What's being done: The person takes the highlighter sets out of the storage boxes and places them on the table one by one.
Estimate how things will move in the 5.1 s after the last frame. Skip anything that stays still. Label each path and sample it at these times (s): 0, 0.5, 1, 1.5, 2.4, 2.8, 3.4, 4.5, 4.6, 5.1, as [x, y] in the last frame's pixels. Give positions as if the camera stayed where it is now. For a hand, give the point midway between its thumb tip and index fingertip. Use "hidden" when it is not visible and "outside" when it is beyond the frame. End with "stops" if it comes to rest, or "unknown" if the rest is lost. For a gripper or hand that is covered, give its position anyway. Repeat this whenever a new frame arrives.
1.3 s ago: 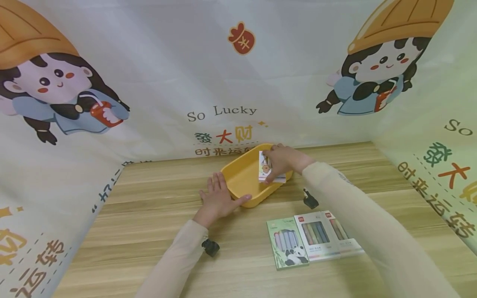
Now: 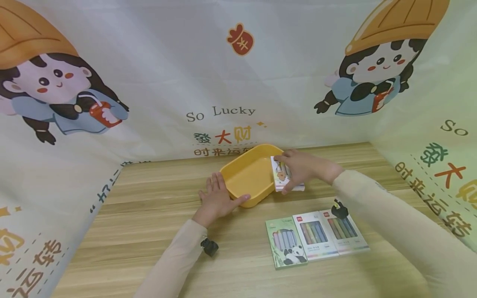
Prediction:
white highlighter set with orange cartoon: [287, 174] [294, 180] [303, 185] [312, 190] [331, 202] [337, 207] [348, 212] [363, 218] [364, 218] [370, 221]
right hand: [269, 172] [276, 178] [284, 183] [292, 189] [309, 202] [313, 205] [323, 209] [338, 215] [339, 216] [344, 218]

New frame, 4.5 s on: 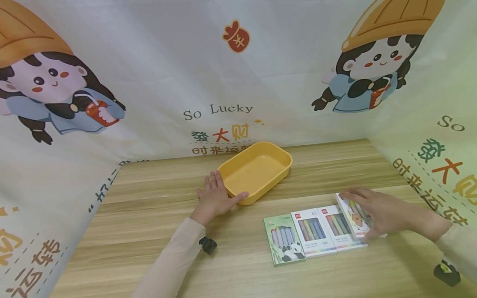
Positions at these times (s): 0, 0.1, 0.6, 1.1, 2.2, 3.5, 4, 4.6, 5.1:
white highlighter set with orange cartoon: [361, 214] [362, 214] [367, 217] [370, 218] [371, 221] [371, 222] [371, 222] [371, 222] hidden
right hand: [336, 212] [337, 213] [342, 215] [346, 214] [347, 217] stops

